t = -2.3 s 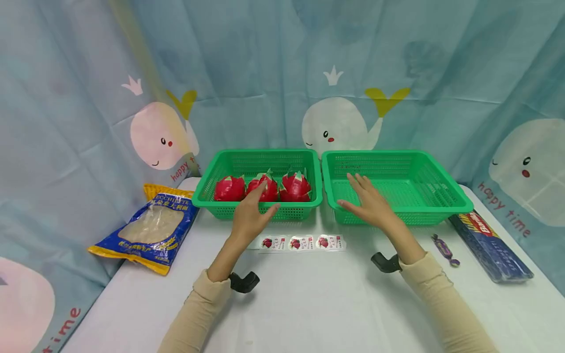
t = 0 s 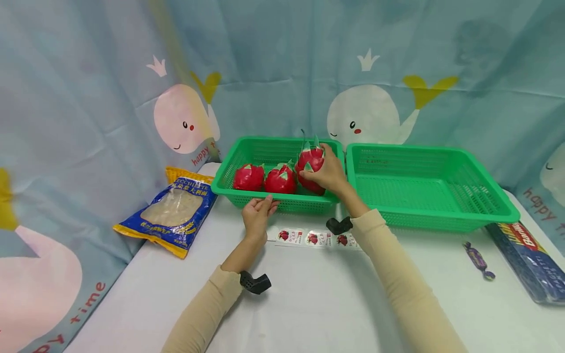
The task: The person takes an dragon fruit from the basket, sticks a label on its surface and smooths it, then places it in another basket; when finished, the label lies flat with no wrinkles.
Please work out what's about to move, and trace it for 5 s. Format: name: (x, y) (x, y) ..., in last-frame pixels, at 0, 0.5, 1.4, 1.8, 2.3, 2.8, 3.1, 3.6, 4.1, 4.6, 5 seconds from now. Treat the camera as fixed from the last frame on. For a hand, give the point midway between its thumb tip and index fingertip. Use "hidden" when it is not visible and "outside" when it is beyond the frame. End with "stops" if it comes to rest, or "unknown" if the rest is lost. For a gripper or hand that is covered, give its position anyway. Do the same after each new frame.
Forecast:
red dragon fruit: (311, 168) (333, 182) (345, 282) (346, 287) stops
label backing strip: (311, 237) (311, 237) (311, 237) (311, 237) (311, 237) (317, 234) (328, 242) (349, 242) (348, 243) (348, 244) (342, 249)
dragon fruit label sticker: (290, 236) (290, 236) (290, 236) (290, 236) (290, 236) (295, 228) (304, 235) (335, 239) (339, 241) (339, 239) (348, 222)
dragon fruit label sticker: (319, 238) (319, 238) (319, 238) (319, 238) (319, 238) (322, 235) (333, 243) hidden hidden hidden (349, 251)
left hand: (265, 197) (265, 197) (265, 196) (264, 196) (282, 205) (294, 226) (294, 227) (318, 230) (321, 226) (322, 228) (308, 231)
right hand: (306, 157) (328, 173) (335, 266) (332, 266) (336, 237) (342, 237) (357, 243) (333, 231) (330, 233) (330, 232) (345, 215)

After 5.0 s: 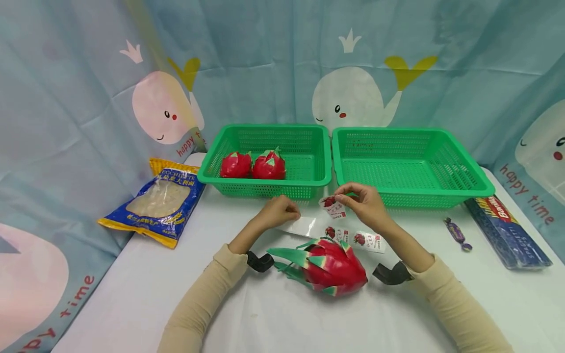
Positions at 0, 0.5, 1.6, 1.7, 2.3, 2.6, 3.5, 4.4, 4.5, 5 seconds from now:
red dragon fruit: (332, 267) (332, 267) (338, 268) (339, 269) (337, 267) (336, 267) (330, 266) (330, 264) (330, 256) (367, 185)
dragon fruit label sticker: (334, 206) (336, 221) (355, 270) (354, 269) (353, 270) (348, 267) (346, 267) (346, 267) (348, 259) (385, 193)
left hand: (295, 217) (328, 214) (334, 267) (333, 266) (345, 269) (337, 268) (301, 222) (250, 184) stops
right hand: (330, 199) (331, 210) (355, 262) (353, 261) (351, 270) (356, 272) (342, 247) (315, 254) (318, 247) (369, 166)

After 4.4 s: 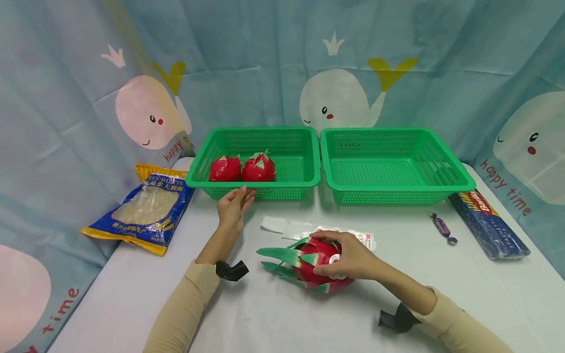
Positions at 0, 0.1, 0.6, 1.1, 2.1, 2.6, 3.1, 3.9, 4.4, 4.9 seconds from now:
red dragon fruit: (321, 264) (322, 255) (355, 183) (411, 161) (413, 168) stops
red dragon fruit: (259, 169) (259, 169) (259, 169) (259, 169) (259, 169) (259, 169) (259, 169) (258, 171) (271, 167) (286, 149)
dragon fruit label sticker: (336, 263) (339, 257) (373, 191) (414, 165) (419, 171) stops
right hand: (306, 254) (309, 247) (356, 165) (414, 142) unknown

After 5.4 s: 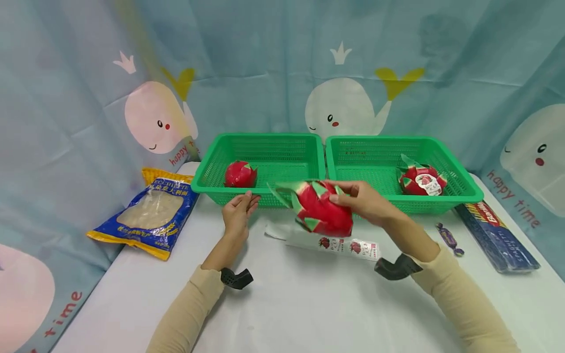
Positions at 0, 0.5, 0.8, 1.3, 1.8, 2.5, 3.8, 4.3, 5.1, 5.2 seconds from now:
red dragon fruit: (321, 208) (328, 276) stops
label backing strip: (322, 242) (322, 242) (322, 242) (322, 242) (321, 235) (324, 225) (316, 235) (319, 240) stops
dragon fruit label sticker: (330, 243) (330, 243) (330, 243) (330, 243) (330, 241) (333, 227) (342, 212) (340, 219) (344, 259) (350, 278)
left hand: (245, 193) (244, 192) (244, 192) (270, 203) (302, 221) (311, 216) (301, 226) (313, 206) (328, 256) (330, 274)
right hand: (321, 192) (320, 261) (322, 255) (329, 239) (327, 243) (326, 228) (339, 203) (336, 208) (350, 252) (353, 266)

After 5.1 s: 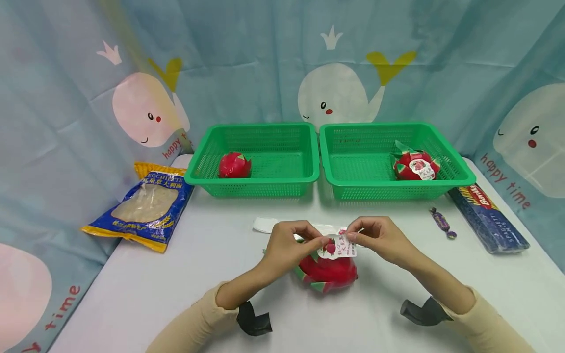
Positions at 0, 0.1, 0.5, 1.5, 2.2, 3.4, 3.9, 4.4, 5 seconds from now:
red dragon fruit: (325, 267) (325, 267) (324, 261) (321, 258) (321, 258) (320, 262) (320, 262) (319, 261) (328, 221)
dragon fruit label sticker: (336, 246) (342, 264) (348, 270) (343, 262) (342, 263) (338, 270) (335, 275) (337, 274) (346, 236)
left hand: (321, 244) (324, 261) (326, 271) (335, 269) (331, 268) (269, 196) (251, 187) stops
right hand: (343, 240) (346, 253) (347, 258) (346, 263) (350, 268) (317, 238) (301, 254) (304, 251) (322, 204)

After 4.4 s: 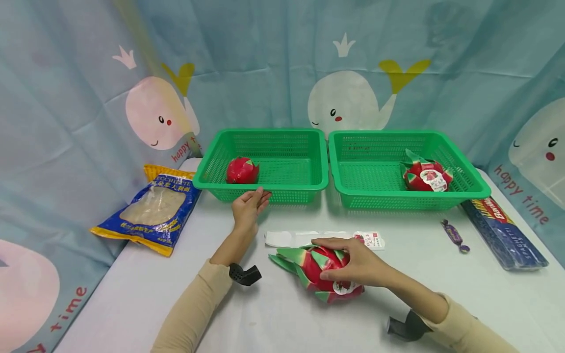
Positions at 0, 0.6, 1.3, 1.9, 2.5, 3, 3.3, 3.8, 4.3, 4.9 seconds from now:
red dragon fruit: (328, 271) (338, 231) (396, 160) (390, 170) (389, 175) (382, 175) stops
dragon fruit label sticker: (345, 285) (356, 247) (402, 168) (396, 173) (396, 178) (384, 181) stops
left hand: (257, 190) (257, 190) (257, 190) (257, 190) (255, 190) (255, 189) (254, 189) (250, 189) (242, 190) (243, 190)
right hand: (312, 260) (332, 213) (399, 138) (391, 150) (387, 157) (379, 161) (379, 160) (374, 141) (298, 137) (245, 156)

